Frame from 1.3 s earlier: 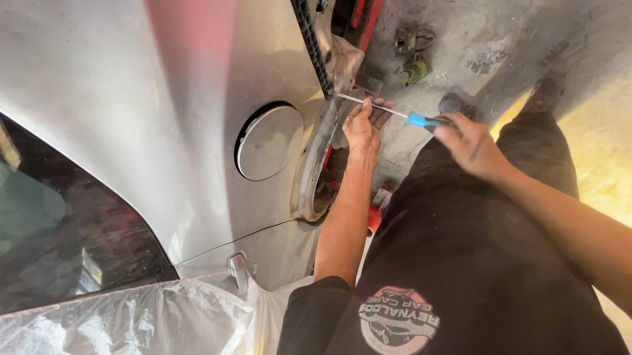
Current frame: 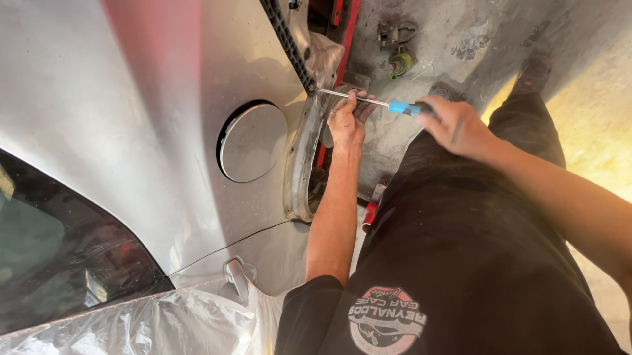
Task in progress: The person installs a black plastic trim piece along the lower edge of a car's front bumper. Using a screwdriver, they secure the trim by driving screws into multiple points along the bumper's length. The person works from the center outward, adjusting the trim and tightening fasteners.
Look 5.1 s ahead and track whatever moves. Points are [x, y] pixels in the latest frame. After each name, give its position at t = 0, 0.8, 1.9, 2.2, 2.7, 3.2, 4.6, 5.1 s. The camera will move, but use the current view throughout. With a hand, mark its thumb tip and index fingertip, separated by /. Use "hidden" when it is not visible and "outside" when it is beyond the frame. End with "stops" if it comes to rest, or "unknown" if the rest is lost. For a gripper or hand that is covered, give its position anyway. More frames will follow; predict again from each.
right hand: [418, 117]/[418, 103] [419, 119]/[418, 103] [416, 106]/[418, 110] [422, 107]/[426, 103] [419, 100]/[420, 114] [418, 97]/[416, 115] [416, 110]/[419, 105] [427, 111]/[429, 100]

